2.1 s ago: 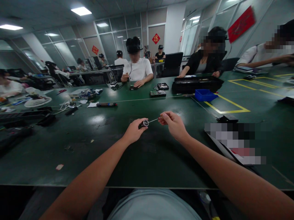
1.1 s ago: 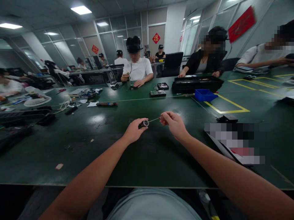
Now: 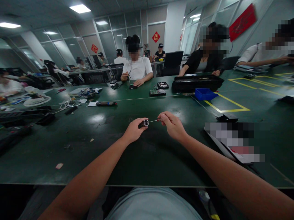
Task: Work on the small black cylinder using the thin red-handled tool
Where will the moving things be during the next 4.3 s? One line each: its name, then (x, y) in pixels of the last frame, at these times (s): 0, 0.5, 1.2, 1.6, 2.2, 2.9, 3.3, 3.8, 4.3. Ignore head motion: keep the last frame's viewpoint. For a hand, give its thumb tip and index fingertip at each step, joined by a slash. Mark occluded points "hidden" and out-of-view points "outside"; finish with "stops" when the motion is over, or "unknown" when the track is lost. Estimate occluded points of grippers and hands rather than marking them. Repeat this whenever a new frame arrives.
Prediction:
right hand: (162, 116)/(158, 118) (164, 111)/(160, 115) (163, 111)/(161, 115) (159, 115)/(160, 119) (163, 114)/(159, 114) (166, 110)/(163, 116) (166, 110)/(163, 114) (162, 112)/(161, 115) (162, 113)/(160, 116)

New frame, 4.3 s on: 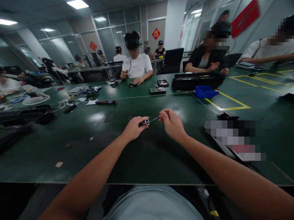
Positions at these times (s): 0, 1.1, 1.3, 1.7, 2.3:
small black cylinder with silver rim: (144, 123) (144, 124) (142, 120) (140, 119) (145, 125)
left hand: (147, 126)/(149, 118) (147, 127)/(149, 119) (146, 123)/(147, 116) (145, 120)/(144, 119) (150, 127)/(149, 126)

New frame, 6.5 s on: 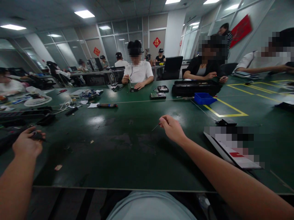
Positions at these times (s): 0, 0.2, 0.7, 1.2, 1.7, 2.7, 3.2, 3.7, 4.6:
small black cylinder with silver rim: (36, 136) (57, 129) (127, 117) (148, 132) (147, 129) (146, 127) stops
thin red-handled screwdriver: (159, 125) (159, 125) (159, 125) (160, 127) (158, 125) (160, 122) (160, 122) (160, 123) (162, 120)
left hand: (38, 131)/(37, 131) (59, 129)/(59, 122) (128, 118)/(133, 114) (147, 136)/(153, 129) (148, 131)/(152, 125) stops
right hand: (161, 118)/(159, 122) (160, 119)/(159, 122) (160, 119)/(159, 123) (159, 119)/(160, 126) (160, 120)/(158, 122) (160, 117)/(165, 125) (161, 119)/(160, 121) (164, 117)/(160, 119) (167, 113)/(165, 116)

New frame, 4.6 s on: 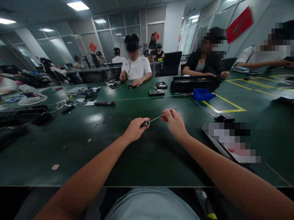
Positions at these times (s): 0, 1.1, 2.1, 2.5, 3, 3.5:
small black cylinder with silver rim: (145, 123) (144, 124) (145, 123) (146, 124) (144, 123) (142, 118)
left hand: (147, 127)/(150, 120) (147, 127)/(149, 119) (147, 126)/(149, 119) (148, 127)/(150, 118) (147, 126)/(149, 120) (148, 119)/(146, 119)

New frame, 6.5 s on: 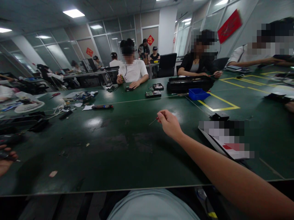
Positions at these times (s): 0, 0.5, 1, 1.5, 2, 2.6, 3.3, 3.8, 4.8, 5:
small black cylinder with silver rim: hidden hidden (23, 135) (100, 113) (148, 134) (141, 126) stops
right hand: (159, 113)/(157, 116) (159, 114)/(157, 116) (158, 114)/(157, 117) (158, 114)/(157, 117) (158, 114)/(157, 117) (158, 113)/(157, 116) (155, 114)/(160, 121) (157, 118)/(156, 119) (161, 111)/(160, 115) (160, 112)/(159, 115)

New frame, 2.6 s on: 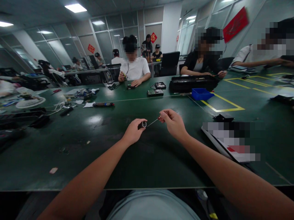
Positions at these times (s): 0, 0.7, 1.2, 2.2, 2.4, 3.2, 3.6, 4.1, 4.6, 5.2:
right hand: (161, 112)/(160, 115) (158, 113)/(163, 121) (160, 117)/(158, 118) (163, 110)/(162, 114) (162, 111)/(161, 114) (163, 111)/(161, 114) (162, 111)/(160, 115) (158, 114)/(160, 119) (160, 115)/(159, 116) (164, 110)/(161, 114)

